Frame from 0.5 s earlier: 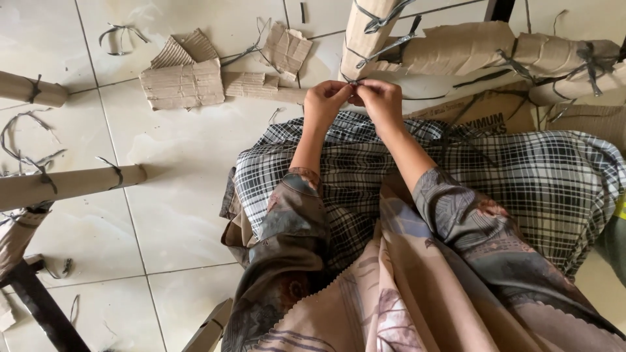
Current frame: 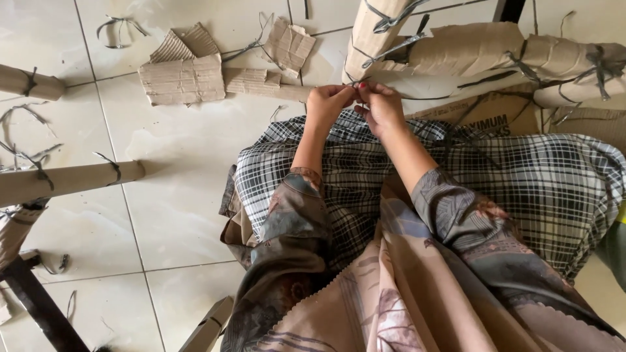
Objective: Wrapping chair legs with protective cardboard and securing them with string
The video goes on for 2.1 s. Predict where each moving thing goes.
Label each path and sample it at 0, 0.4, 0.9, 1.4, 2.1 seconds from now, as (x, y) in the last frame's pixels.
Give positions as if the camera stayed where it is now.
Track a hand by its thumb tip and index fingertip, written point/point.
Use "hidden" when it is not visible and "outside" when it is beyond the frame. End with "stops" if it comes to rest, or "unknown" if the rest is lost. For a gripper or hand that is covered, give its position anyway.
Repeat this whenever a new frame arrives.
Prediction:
left hand: (353, 91)/(354, 90) (354, 91)/(353, 90) (352, 91)/(353, 88) (356, 92)/(359, 85) (326, 76)/(332, 76)
right hand: (358, 83)/(356, 84) (357, 87)/(361, 84) (362, 83)/(356, 84) (362, 83)/(357, 88) (375, 82)/(369, 84)

